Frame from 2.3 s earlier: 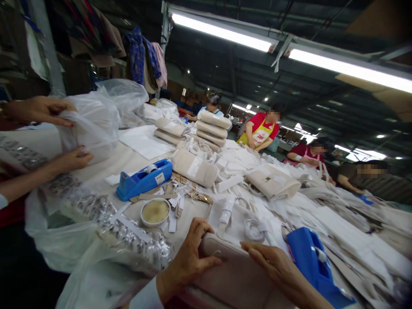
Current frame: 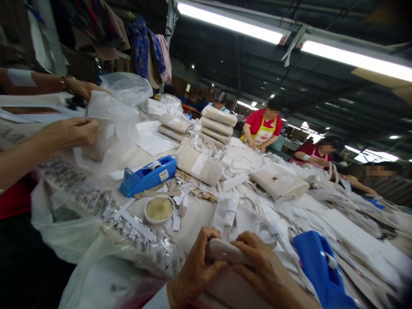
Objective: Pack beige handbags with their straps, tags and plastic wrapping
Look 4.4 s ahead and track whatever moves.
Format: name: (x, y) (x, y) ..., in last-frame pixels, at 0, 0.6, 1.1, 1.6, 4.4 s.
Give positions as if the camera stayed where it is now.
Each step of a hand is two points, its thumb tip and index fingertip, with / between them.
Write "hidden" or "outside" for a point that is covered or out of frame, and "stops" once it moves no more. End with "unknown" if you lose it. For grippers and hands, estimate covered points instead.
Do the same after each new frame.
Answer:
beige handbag with wrapped handles: (230, 279) (219, 265) (221, 269) (232, 277) (256, 273)
left hand: (223, 265)/(220, 242) (203, 246)/(208, 246) (219, 240)/(220, 245) (224, 237)/(226, 228) (237, 238)/(229, 235)

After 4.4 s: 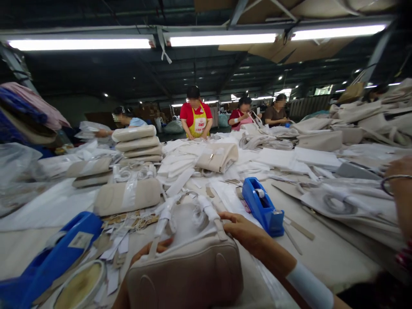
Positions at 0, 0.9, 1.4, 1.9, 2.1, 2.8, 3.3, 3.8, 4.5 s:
beige handbag with wrapped handles: (185, 273) (187, 279) (186, 278) (184, 277) (184, 282) (192, 276) (191, 273) (197, 276) (186, 266)
left hand: (166, 251)/(165, 252) (166, 258)/(170, 249) (167, 254)/(171, 248) (161, 252)/(162, 253) (160, 255)/(165, 253) (155, 261)/(159, 259) (163, 248)/(160, 252) (166, 267)/(177, 244) (166, 233)/(158, 225)
right hand: (222, 231)/(212, 221) (220, 229)/(216, 223) (223, 265)/(222, 222) (214, 259)/(211, 233) (214, 250)/(218, 236) (219, 239)/(226, 228) (217, 234)/(223, 233) (218, 239)/(223, 237) (192, 231)/(182, 231)

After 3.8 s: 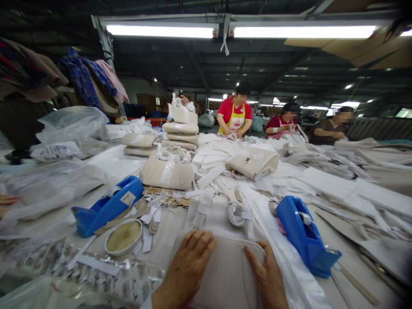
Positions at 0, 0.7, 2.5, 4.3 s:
beige handbag with wrapped handles: (222, 273) (213, 259) (224, 254) (212, 232)
left hand: (196, 251)/(210, 235) (201, 220)/(195, 209) (231, 196)/(227, 194) unknown
right hand: (249, 248)/(252, 247) (221, 227)/(210, 223) (213, 226)/(204, 217) (174, 195)/(172, 196)

